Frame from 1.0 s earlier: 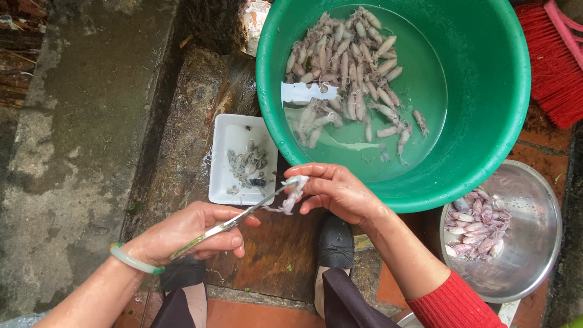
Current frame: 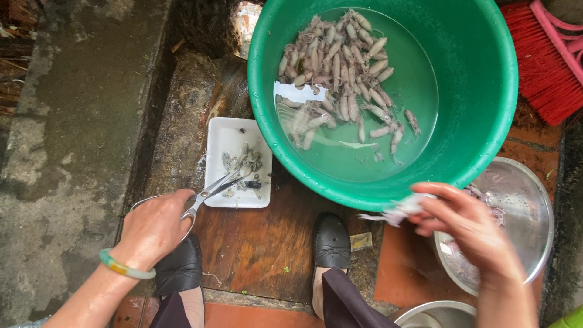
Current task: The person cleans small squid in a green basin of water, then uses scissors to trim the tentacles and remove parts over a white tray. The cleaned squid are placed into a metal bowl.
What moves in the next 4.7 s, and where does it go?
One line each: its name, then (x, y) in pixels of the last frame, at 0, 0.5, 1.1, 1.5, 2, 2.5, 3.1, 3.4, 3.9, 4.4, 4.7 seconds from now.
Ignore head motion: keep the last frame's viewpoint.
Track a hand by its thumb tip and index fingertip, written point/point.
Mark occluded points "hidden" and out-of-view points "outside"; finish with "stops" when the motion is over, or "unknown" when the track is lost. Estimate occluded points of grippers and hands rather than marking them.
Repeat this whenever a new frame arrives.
metal scissors: (202, 196) (199, 198) (193, 201) (235, 182) (247, 183) (237, 201) (223, 214) (234, 196) (236, 190) (234, 200) (218, 211)
small pale squid: hidden hidden hidden (315, 137) (307, 143) (290, 158) (281, 172) (283, 169) (285, 163) (285, 169) (288, 175)
left hand: (184, 220)/(188, 193) (179, 223)/(185, 193) (174, 223)/(180, 196) (207, 210)/(226, 177) (222, 212)/(238, 178) (246, 213)/(255, 196) (234, 226)/(245, 210) (209, 228)/(220, 190) (210, 222)/(222, 186) (233, 215)/(239, 193) (232, 224)/(243, 202)
right hand: (422, 202)/(411, 190) (332, 141)/(330, 139) (308, 155)/(313, 148) (323, 131)/(321, 129) (311, 141)/(307, 130) (299, 162)/(285, 148) (296, 177)/(292, 152) (297, 167)/(287, 160) (291, 166)/(285, 152) (292, 172)/(285, 154) (297, 176)/(288, 160)

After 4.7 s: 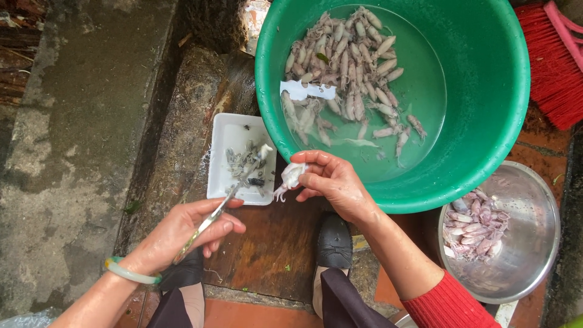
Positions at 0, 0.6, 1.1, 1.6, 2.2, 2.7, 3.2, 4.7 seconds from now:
metal scissors: (219, 211) (205, 193) (212, 194) (227, 189) (251, 182) (252, 186) (236, 212) (244, 184)
small pale squid: (416, 125) (416, 125) (398, 125) (381, 125) (314, 139) (307, 144) (292, 159) (287, 162)
left hand: (232, 225)/(244, 203) (189, 212)/(192, 187) (195, 216)/(202, 186) (202, 215)/(216, 181) (221, 214)/(238, 179) (242, 211)/(246, 187) (251, 221)/(262, 209) (224, 213)/(230, 173)
right hand: (299, 178)/(291, 161) (525, 238)/(527, 219) (396, 143)/(399, 115) (383, 126)/(392, 108) (322, 143)/(319, 122) (316, 149)/(312, 127) (299, 164)/(294, 143) (291, 169)/(285, 150)

